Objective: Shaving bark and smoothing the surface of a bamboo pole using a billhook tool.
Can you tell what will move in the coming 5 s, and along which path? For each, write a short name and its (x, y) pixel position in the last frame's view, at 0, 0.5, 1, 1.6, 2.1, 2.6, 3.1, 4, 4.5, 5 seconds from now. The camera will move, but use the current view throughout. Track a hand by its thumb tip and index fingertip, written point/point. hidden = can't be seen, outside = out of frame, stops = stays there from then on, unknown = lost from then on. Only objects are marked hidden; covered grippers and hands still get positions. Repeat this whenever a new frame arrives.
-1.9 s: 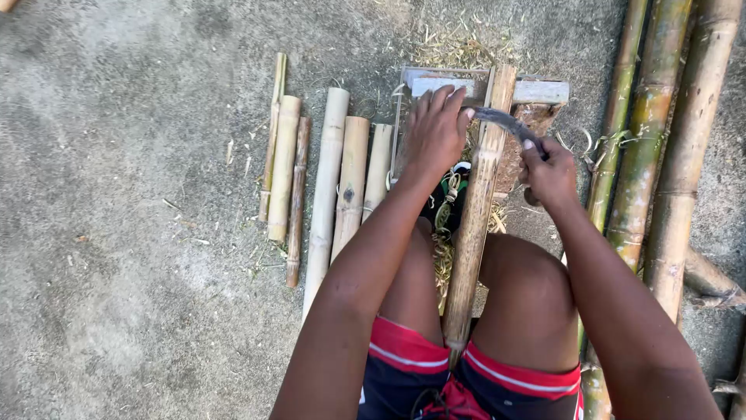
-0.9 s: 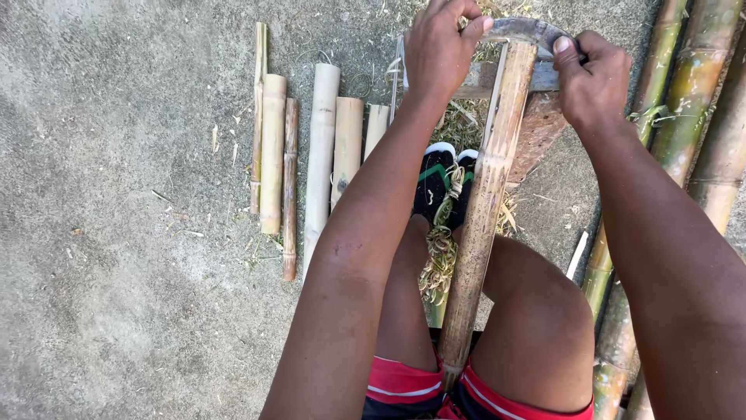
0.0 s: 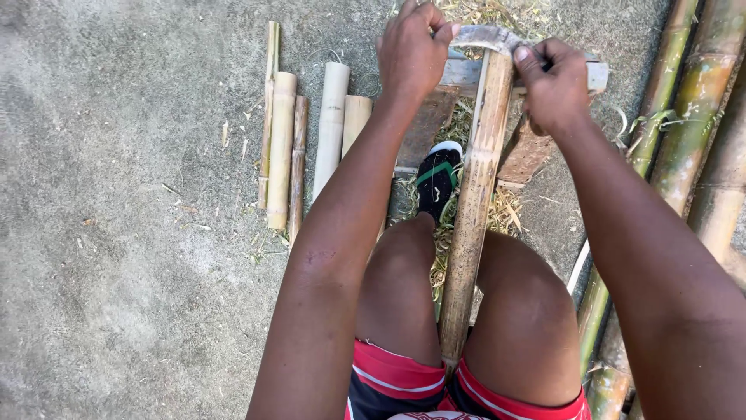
curved metal billhook: (500, 39) (482, 40) (480, 45) (480, 53) (478, 132) (471, 147) (470, 34) (473, 167) (471, 50) (472, 70)
left hand: (455, 27)/(438, 34) (435, 45)/(427, 49) (435, 46)/(424, 49) (435, 56)/(424, 64) (433, 134)/(420, 141) (428, 149)/(427, 154) (422, 35)/(418, 35) (428, 166)/(427, 168) (423, 61)/(424, 63) (424, 76)/(421, 81)
right hand: (519, 52)/(519, 71) (502, 50)/(509, 68) (497, 53)/(509, 67) (502, 62)/(513, 74) (496, 137)/(509, 153) (492, 155)/(500, 167) (487, 40)/(503, 49) (492, 172)/(504, 187) (489, 55)/(508, 70) (491, 76)/(508, 91)

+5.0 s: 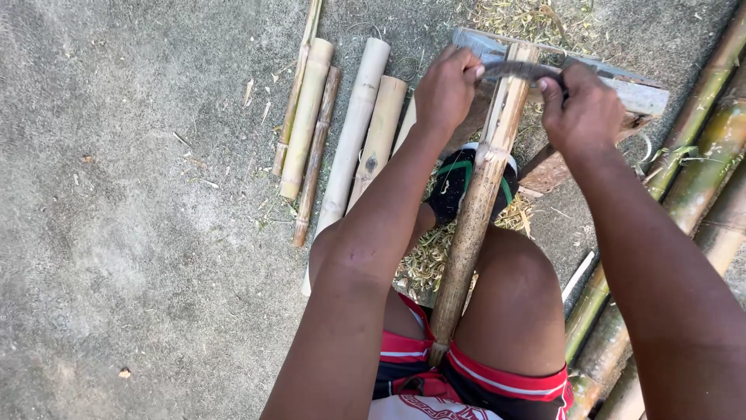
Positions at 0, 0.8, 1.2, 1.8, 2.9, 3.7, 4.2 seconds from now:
curved metal billhook: (528, 70) (529, 80) (539, 46) (536, 120) (538, 39) (521, 134) (532, 75)
left hand: (477, 69)/(474, 74) (477, 80)/(476, 86) (488, 50)/(485, 55) (482, 114)/(480, 118) (491, 30)/(485, 32) (476, 128)/(473, 129) (482, 69)/(480, 65)
right hand: (546, 79)/(559, 97) (548, 92)/(558, 104) (569, 63)/(580, 71) (546, 127)/(563, 145) (550, 50)/(560, 67) (538, 139)/(547, 159) (547, 86)/(542, 86)

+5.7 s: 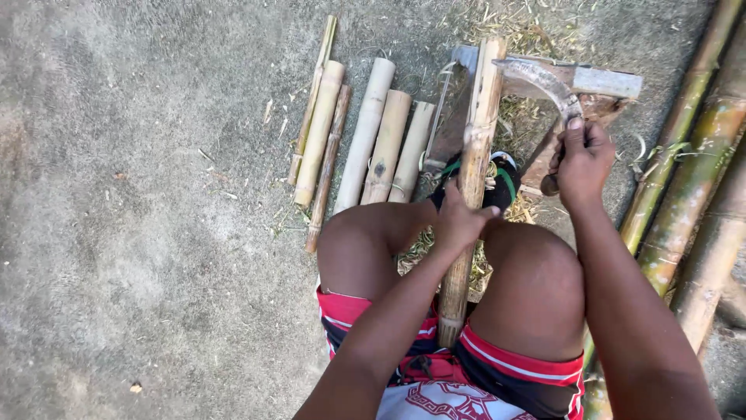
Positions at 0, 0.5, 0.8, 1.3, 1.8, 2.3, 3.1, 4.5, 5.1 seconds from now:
curved metal billhook: (550, 85) (623, 66) (574, 66) (567, 32) (556, 80) (540, 145) (559, 46) (510, 230) (546, 155)
partly shaved bamboo pole: (471, 189) (500, 194) (493, 210) (500, 193) stops
left hand: (498, 206)/(454, 181) (513, 213)/(499, 191) (516, 176)/(468, 144) (531, 21)/(516, 27) (519, 71)/(504, 75) (505, 133)/(488, 136) (517, 41)/(506, 44) (474, 220)/(465, 219) (498, 147)/(485, 146)
right hand: (575, 119)/(566, 138) (646, 111)/(632, 133) (600, 89)/(601, 114) (583, 42)/(588, 64) (571, 91)/(577, 111) (550, 158)/(555, 172) (571, 55)/(579, 72) (525, 240)/(530, 243) (563, 167)/(561, 179)

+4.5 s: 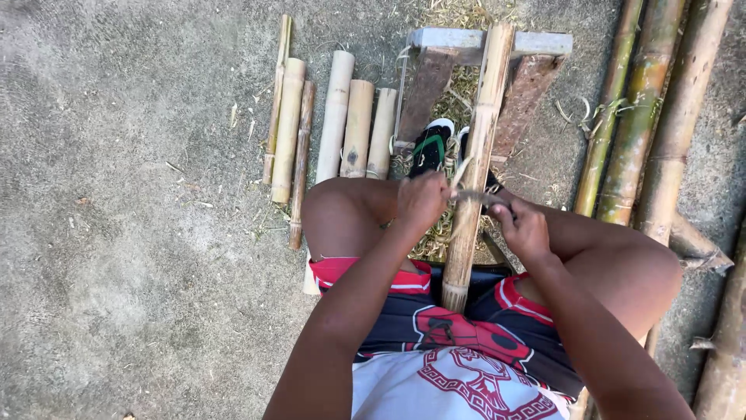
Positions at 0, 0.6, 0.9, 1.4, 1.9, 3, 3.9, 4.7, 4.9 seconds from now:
curved metal billhook: (484, 198) (506, 121) (508, 60) (506, 22) (500, 98) (547, 37) (511, 19) (502, 106) (499, 128)
left hand: (450, 192)/(442, 192) (463, 119)/(452, 120) (468, 58)/(462, 60) (469, 21)/(456, 28) (460, 96)/(452, 101) (497, 194)/(468, 164) (476, 17)/(467, 22) (463, 100)/(457, 104) (461, 118)/(458, 121)
right hand: (498, 206)/(503, 209) (521, 129)/(522, 143) (520, 66)/(524, 75) (522, 31)/(531, 39) (510, 104)/(521, 117) (569, 57)/(560, 74) (530, 31)/(536, 36) (513, 112)/(526, 125) (510, 132)/(521, 146)

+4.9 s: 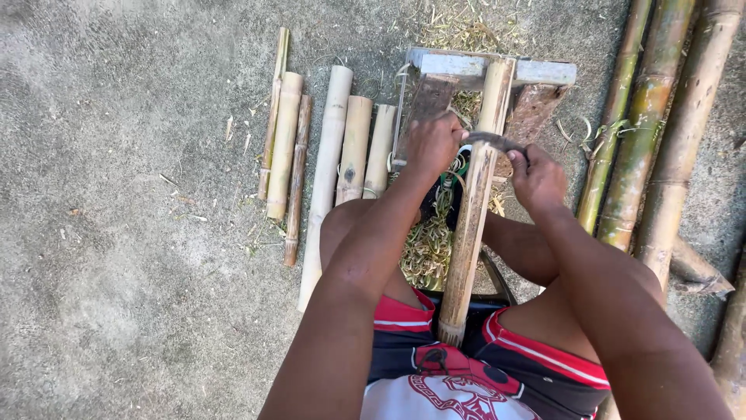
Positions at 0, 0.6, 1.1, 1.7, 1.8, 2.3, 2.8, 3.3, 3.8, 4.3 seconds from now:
curved metal billhook: (500, 142) (490, 217) (502, 139) (499, 136) (493, 155) (481, 208) (500, 129) (482, 232) (507, 137) (498, 154)
left hand: (461, 130)/(458, 134) (449, 209)/(446, 215) (461, 136)/(458, 139) (462, 133)/(455, 135) (459, 147)/(453, 148) (438, 202)/(438, 205) (466, 121)/(456, 127) (445, 226)/(439, 230) (473, 127)/(467, 122) (465, 146)/(457, 149)
right hand: (511, 147)/(522, 161) (505, 222)/(508, 230) (516, 150)/(524, 162) (510, 145)/(524, 157) (507, 161)/(520, 173) (497, 219)/(506, 229) (514, 137)/(525, 149) (498, 241)/(512, 252) (519, 145)/(521, 161) (511, 162)/(520, 177)

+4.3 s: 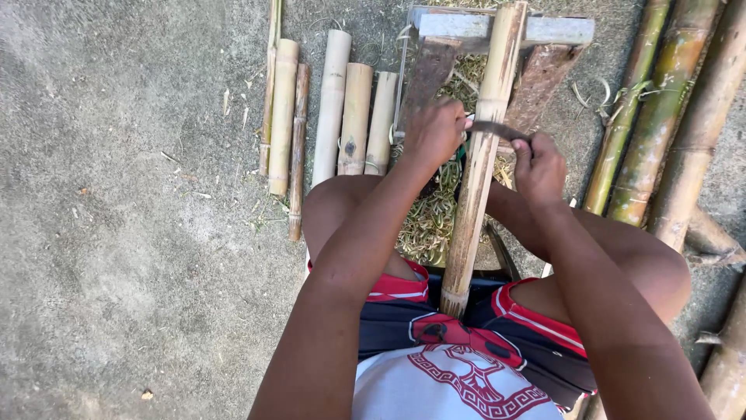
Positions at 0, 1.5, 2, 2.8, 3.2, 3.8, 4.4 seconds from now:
curved metal billhook: (504, 131) (499, 177) (506, 167) (523, 9) (517, 66) (510, 136) (567, 51)
partly shaved bamboo pole: (480, 161) (480, 161) (480, 161) (480, 161) (480, 161) (480, 161) (479, 180)
left hand: (467, 123)/(459, 126) (465, 166)/(457, 168) (457, 162)/(452, 169) outside (478, 56)/(473, 59) (466, 127)/(462, 129) (498, 186)/(456, 157)
right hand: (517, 139)/(527, 155) (512, 185)/(518, 198) (522, 180)/(527, 198) (536, 19)/(545, 37) (527, 76)/(539, 95) (525, 151)/(525, 155) (586, 84)/(577, 97)

